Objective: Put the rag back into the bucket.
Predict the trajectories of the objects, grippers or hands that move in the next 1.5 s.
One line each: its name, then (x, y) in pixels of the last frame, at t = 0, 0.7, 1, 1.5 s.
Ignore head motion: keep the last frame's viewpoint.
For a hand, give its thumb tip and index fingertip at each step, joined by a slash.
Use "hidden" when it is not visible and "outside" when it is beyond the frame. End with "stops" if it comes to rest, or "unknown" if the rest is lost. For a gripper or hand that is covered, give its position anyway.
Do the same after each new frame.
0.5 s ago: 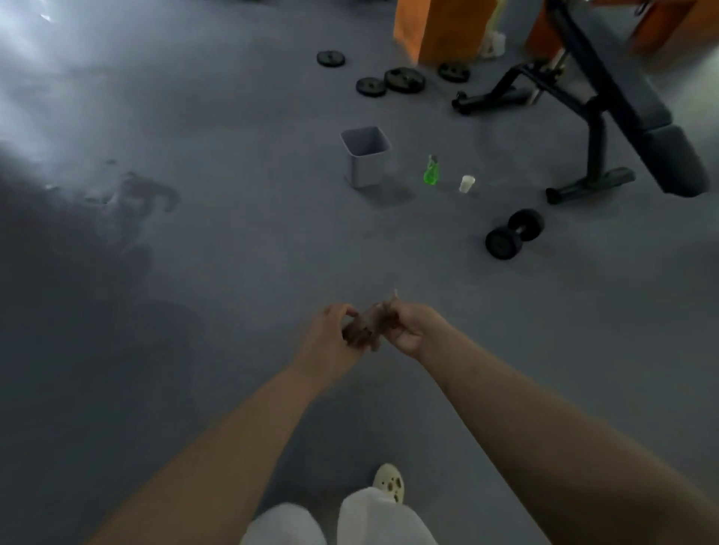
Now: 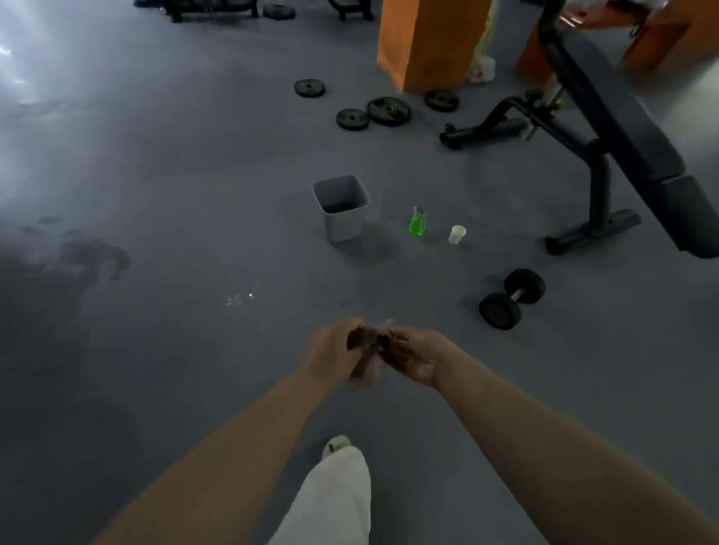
grayish-brown rag: (370, 346) (379, 162) (371, 135) (351, 135)
left hand: (361, 343)/(359, 347) (354, 165)/(365, 161) (355, 140)/(359, 138) (339, 138)/(338, 138)
right hand: (386, 329)/(383, 338) (394, 158)/(393, 150) (383, 132)/(381, 125) (359, 133)/(356, 131)

